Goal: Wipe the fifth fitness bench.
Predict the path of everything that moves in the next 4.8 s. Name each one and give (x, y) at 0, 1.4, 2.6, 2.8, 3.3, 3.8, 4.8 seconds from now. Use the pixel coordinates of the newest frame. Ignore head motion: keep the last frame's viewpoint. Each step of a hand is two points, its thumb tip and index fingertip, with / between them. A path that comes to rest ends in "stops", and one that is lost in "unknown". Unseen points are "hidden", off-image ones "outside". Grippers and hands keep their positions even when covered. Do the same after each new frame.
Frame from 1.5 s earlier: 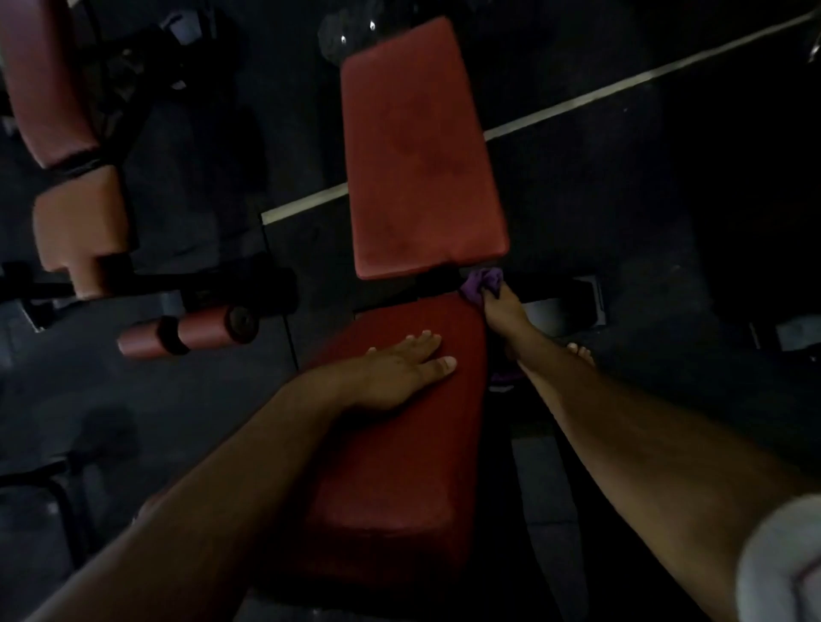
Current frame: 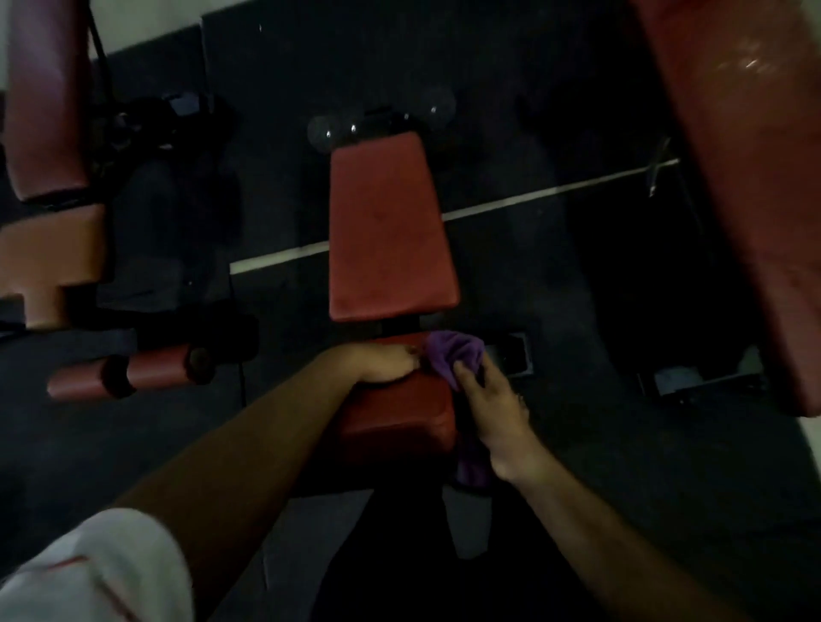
purple cleaning cloth: (457, 359) outside outside outside outside outside outside
left hand: (423, 358)/(425, 349) (720, 367)/(711, 347) (757, 100)/(735, 92) (733, 26)/(712, 22) outside outside outside
right hand: (459, 363)/(458, 346) outside outside outside outside outside outside

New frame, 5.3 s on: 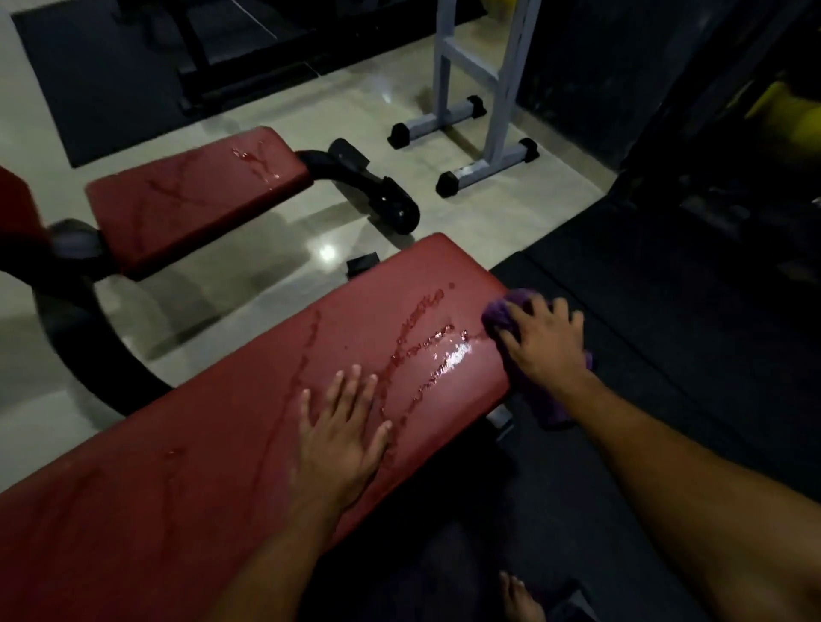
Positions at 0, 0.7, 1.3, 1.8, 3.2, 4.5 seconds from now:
purple cleaning cloth: (529, 344) (465, 376) (525, 344) (457, 434) (422, 277) (431, 326)
left hand: (386, 422)/(373, 379) (389, 430)/(369, 382) (394, 436)/(371, 381) (360, 428)/(356, 382) (322, 452)/(314, 408) (323, 450)/(312, 395)
right hand: (505, 331)/(511, 310) (445, 403)/(426, 376) (499, 336)/(499, 309) (457, 409)/(427, 390) (411, 278)/(408, 258) (432, 315)/(412, 302)

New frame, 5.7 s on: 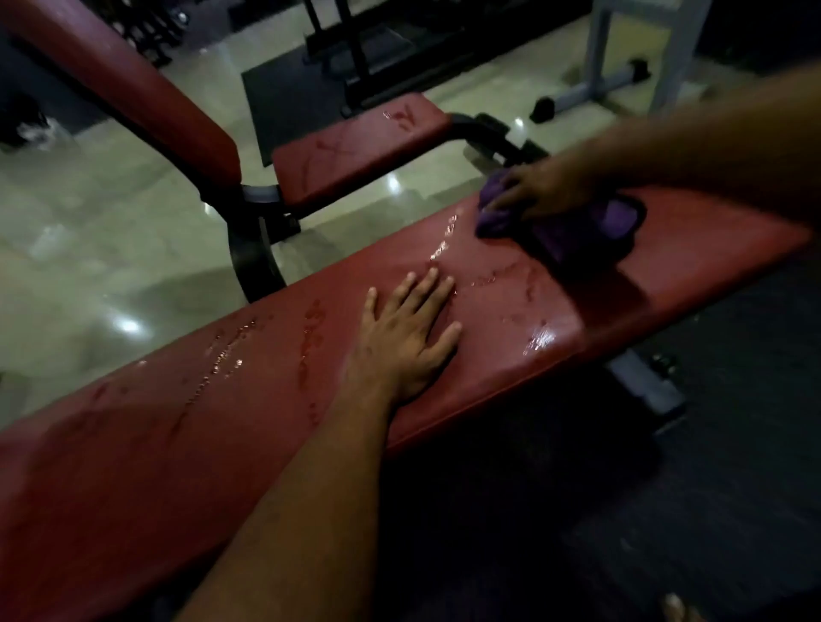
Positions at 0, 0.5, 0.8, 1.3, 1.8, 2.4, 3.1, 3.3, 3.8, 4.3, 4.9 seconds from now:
purple cleaning cloth: hidden (525, 276) (515, 306) (454, 244) (501, 313) (469, 299) (465, 307) (372, 345) (421, 363) (325, 418) (298, 314)
left hand: (452, 323)/(445, 276) (442, 322)/(422, 276) (360, 359)/(340, 318) (352, 350)/(341, 311) (353, 351)/(341, 311) (350, 350)/(341, 311) (236, 419)/(224, 378) (231, 421)/(221, 378) (232, 414)/(216, 376) (228, 415)/(214, 376) (226, 419)/(218, 375)

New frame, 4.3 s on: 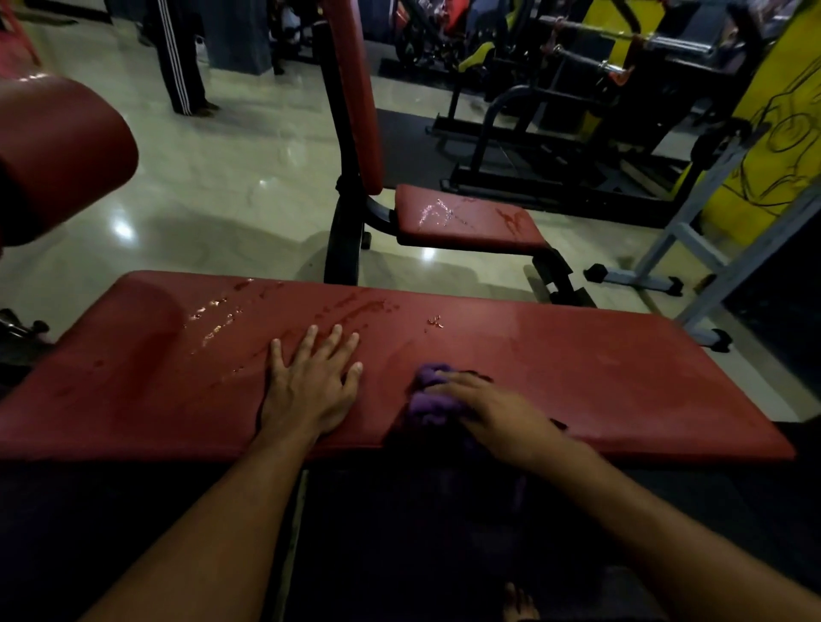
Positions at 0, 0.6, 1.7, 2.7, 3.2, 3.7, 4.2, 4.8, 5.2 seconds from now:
purple cleaning cloth: (443, 400) (414, 317) (512, 408) (696, 355) (741, 401) (728, 385) (745, 393) (715, 451) (655, 457)
left hand: (357, 360)/(353, 326) (358, 362)/(354, 327) (357, 365)/(354, 332) (648, 379)/(631, 358) stops
right hand: (466, 395)/(440, 368) (393, 304)/(389, 289) (519, 384)/(501, 350) (696, 331)/(688, 323) (737, 384)/(726, 367) (719, 358)/(709, 342) (738, 379)/(725, 361) (767, 446)/(800, 470) (688, 475)/(695, 468)

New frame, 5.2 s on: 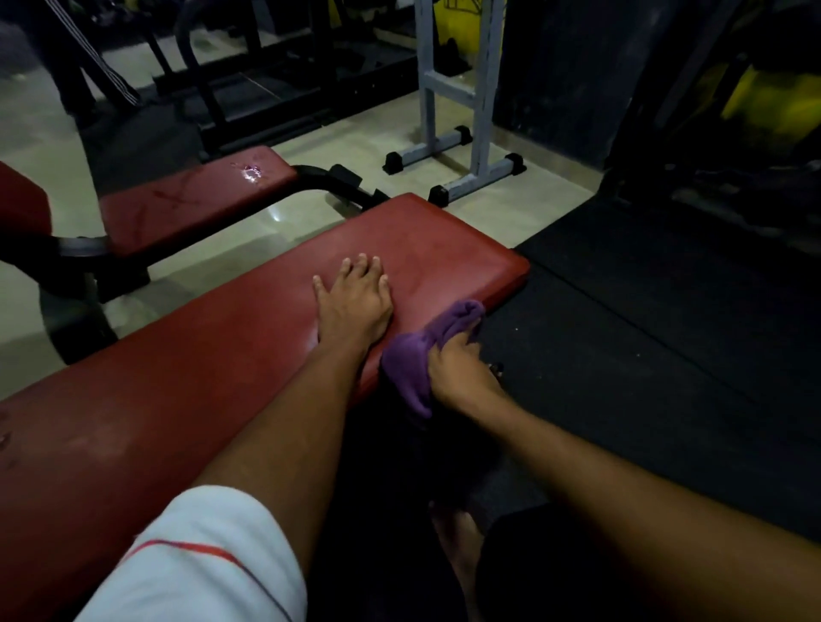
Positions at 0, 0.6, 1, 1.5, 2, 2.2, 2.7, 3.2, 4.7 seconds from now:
purple cleaning cloth: (423, 353) (428, 336) (412, 357) (313, 450) (358, 410) (311, 477) (248, 481) (267, 516) (378, 211)
left hand: (381, 279)/(372, 259) (384, 281)/(374, 262) (289, 346)/(286, 319) (280, 342)/(280, 318) (278, 343)/(279, 319) (280, 351)/(278, 318) (165, 417)/(168, 385) (162, 417)/(165, 386) (268, 312)/(256, 283)
right hand: (449, 353)/(462, 336) (430, 347)/(469, 299) (429, 350)/(479, 330) (315, 448)/(359, 381) (354, 415)/(395, 374) (318, 468)/(346, 396) (245, 481)/(320, 428) (258, 518)/(316, 442) (362, 210)/(379, 205)

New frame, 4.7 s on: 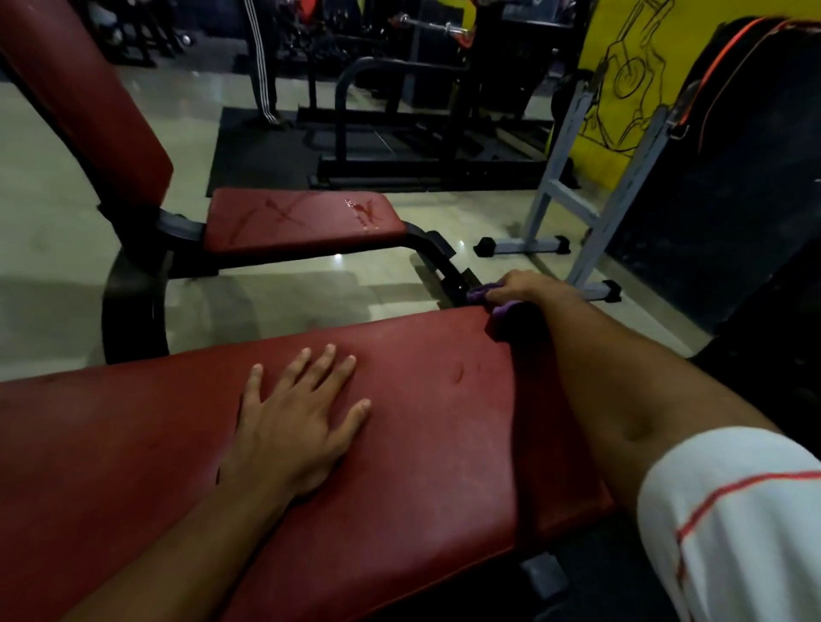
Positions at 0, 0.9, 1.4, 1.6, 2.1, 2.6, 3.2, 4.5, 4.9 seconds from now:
purple cleaning cloth: (500, 308) (438, 318) (354, 331) (364, 333) (360, 335) (347, 340) (215, 361) (296, 419) (175, 592)
left hand: (363, 399)/(353, 348) (368, 399)/(355, 350) (365, 399)/(353, 349) (364, 399)/(350, 347) (368, 401)/(354, 350) (99, 479)/(117, 403) (100, 474)/(114, 403) (103, 469)/(116, 406) outside
right hand: (485, 301)/(501, 301) (420, 301)/(432, 301) (327, 306)/(346, 313) (338, 309)/(352, 319) (336, 313)/(346, 314) (308, 320)/(335, 320) (172, 345)/(203, 346) (254, 415)/(278, 372) outside/(118, 616)

